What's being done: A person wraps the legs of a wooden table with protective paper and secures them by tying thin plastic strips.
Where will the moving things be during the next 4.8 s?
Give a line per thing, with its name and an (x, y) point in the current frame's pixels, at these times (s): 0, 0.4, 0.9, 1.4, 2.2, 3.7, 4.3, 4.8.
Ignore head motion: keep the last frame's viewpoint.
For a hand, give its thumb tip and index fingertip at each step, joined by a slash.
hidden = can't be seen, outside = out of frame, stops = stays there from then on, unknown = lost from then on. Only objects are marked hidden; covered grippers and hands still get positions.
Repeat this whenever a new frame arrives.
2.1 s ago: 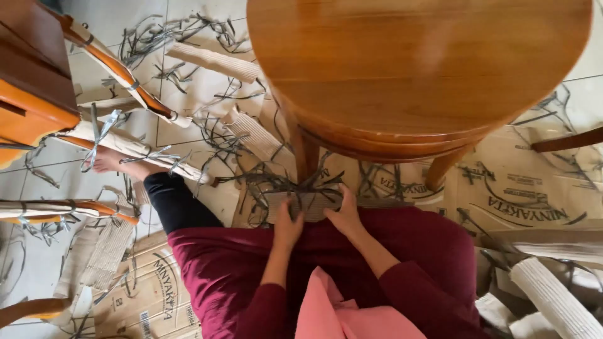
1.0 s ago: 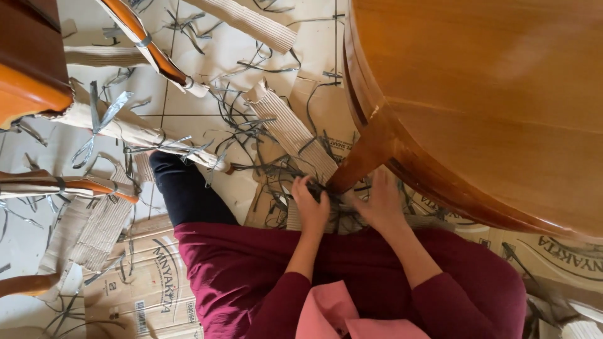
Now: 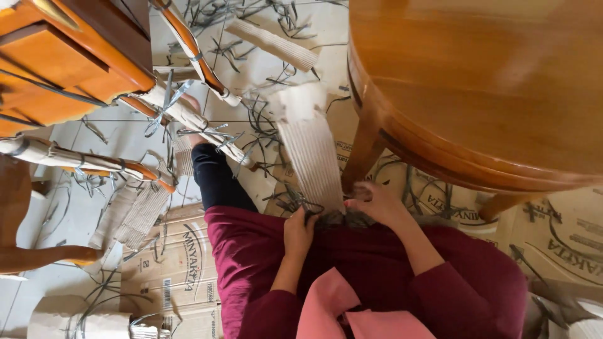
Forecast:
corrugated paper strip: (311, 151) (348, 142) (354, 160) (331, 156) (333, 163) (340, 199) (365, 172) (360, 159)
bunch of grey plastic strips: (303, 202) (327, 205) (337, 199) (314, 210) (316, 206) (309, 219) stops
left hand: (317, 215)/(314, 208) (330, 223)/(309, 202) (346, 202)/(339, 180) (333, 243)/(332, 231) (364, 231)/(359, 207) (360, 248)/(368, 238) (361, 248)/(373, 234) (365, 248)/(351, 206)
right hand: (342, 200)/(355, 184) (367, 188)/(374, 188) (390, 194)/(390, 210) (365, 185)/(372, 170) (353, 196)/(360, 193) (352, 214)/(372, 173) (348, 187)/(380, 161) (355, 184)/(361, 184)

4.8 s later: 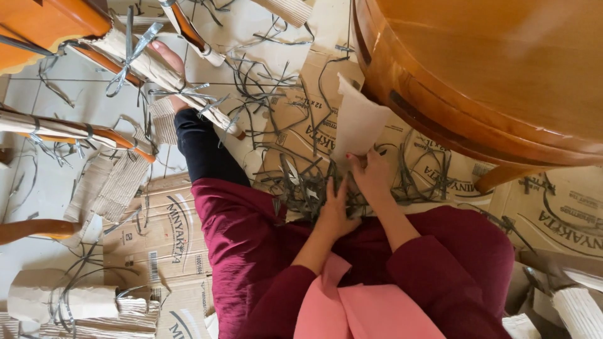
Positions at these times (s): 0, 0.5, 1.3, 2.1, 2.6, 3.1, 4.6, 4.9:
thin grey plastic tie: hidden hidden hidden hidden (317, 189) (352, 189) (346, 103) (386, 121)
left hand: (360, 220)/(346, 178) (347, 227)/(329, 207) (345, 184)/(343, 164) (329, 163)/(326, 146) (314, 191)/(322, 191) (319, 172)/(326, 170) (339, 102)/(349, 97) (330, 100)/(341, 104)
right hand: (350, 154)/(357, 155) (351, 161)/(348, 167) (356, 163)/(352, 166) (327, 188)/(325, 186) (316, 187)/(312, 158) (384, 194)/(371, 192) (408, 125)/(408, 133) (397, 133)/(395, 138)

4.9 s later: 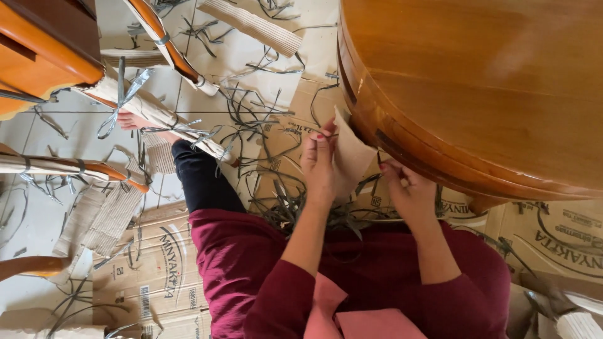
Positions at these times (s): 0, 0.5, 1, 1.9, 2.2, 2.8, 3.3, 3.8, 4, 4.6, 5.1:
thin grey plastic tie: (375, 153) (361, 159) (374, 167) (440, 181) (443, 187) (416, 172) (446, 187) (454, 182) (456, 184) (462, 185) (452, 183)
left hand: (319, 134)/(329, 137) (343, 144)/(349, 152) (365, 153)/(368, 160) (445, 178)/(444, 181) (447, 186)/(446, 190) (382, 174)/(387, 181) (452, 206)/(451, 207) (430, 183)/(459, 184) (447, 183)/(455, 191) (459, 183)/(464, 190) (443, 176)/(453, 187)
right hand: (386, 163)/(384, 169) (367, 161)/(376, 171) (376, 165)/(378, 171) (435, 172)/(438, 163) (444, 182)/(438, 177) (420, 166)/(439, 193) (429, 174)/(439, 194) (452, 184)/(432, 196) (453, 182)/(433, 204) (431, 193)/(434, 193) (448, 192)/(446, 189)

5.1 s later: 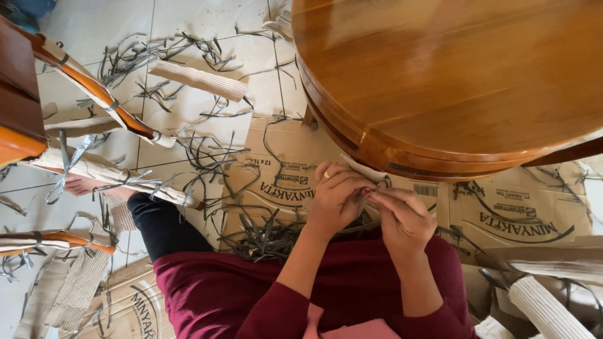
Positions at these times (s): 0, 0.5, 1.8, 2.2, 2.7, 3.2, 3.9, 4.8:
left hand: (365, 181)/(375, 188) (361, 170)/(356, 166) (342, 177)/(345, 188) (351, 179)/(351, 189) (371, 186)/(369, 186) (365, 181)/(368, 187) (356, 180)/(359, 182) (362, 188)/(352, 178)
right hand: (376, 194)/(373, 192) (383, 182)/(372, 189) (387, 187)/(389, 205) (386, 185)/(387, 190) (382, 195)/(384, 191) (372, 191)/(365, 188) (369, 190)/(368, 187) (374, 184)/(367, 185)

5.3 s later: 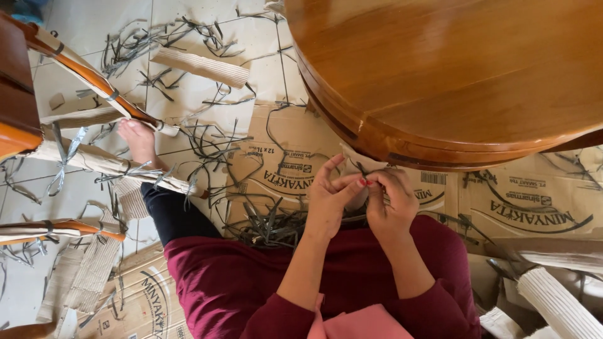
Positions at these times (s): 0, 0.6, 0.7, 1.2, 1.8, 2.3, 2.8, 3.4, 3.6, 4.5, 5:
thin grey plastic tie: hidden hidden hidden hidden hidden hidden hidden (312, 229) (326, 228) (379, 220) (375, 220)
left hand: (365, 179)/(343, 157) (363, 178)/(338, 170) (361, 179)/(334, 175) (351, 172)/(331, 183) (314, 258)/(321, 253) (323, 265)/(330, 260) (326, 264)/(329, 262) (329, 268)/(334, 262) (328, 271)/(331, 264) (342, 200)/(350, 204) (340, 202)/(348, 205)
right hand: (374, 175)/(368, 179) (372, 177)/(368, 178) (373, 178)/(368, 178) (380, 177)/(385, 175) (331, 240)/(333, 236) (313, 217)/(312, 214) (293, 240)/(291, 232) (322, 233)/(320, 227) (335, 227)/(334, 226) (415, 222)/(409, 233) (398, 227)/(397, 229)

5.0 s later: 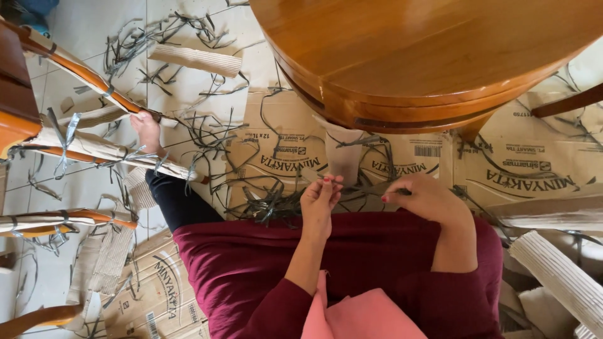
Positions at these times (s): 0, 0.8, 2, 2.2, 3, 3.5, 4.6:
thin grey plastic tie: (361, 191) (320, 171) (321, 135) (311, 144) (341, 182) stops
left hand: (327, 177)/(336, 180) (312, 180)/(312, 173) (317, 138)/(316, 129) (287, 148)/(288, 144) (326, 180)/(323, 165) (320, 170)/(327, 178) (315, 175)/(319, 181)
right hand: (380, 196)/(382, 198) (401, 145)/(396, 141) (369, 140)/(365, 129) (368, 143)/(364, 142) (366, 167)/(363, 169) (365, 174)/(364, 176) (361, 177)/(363, 172)

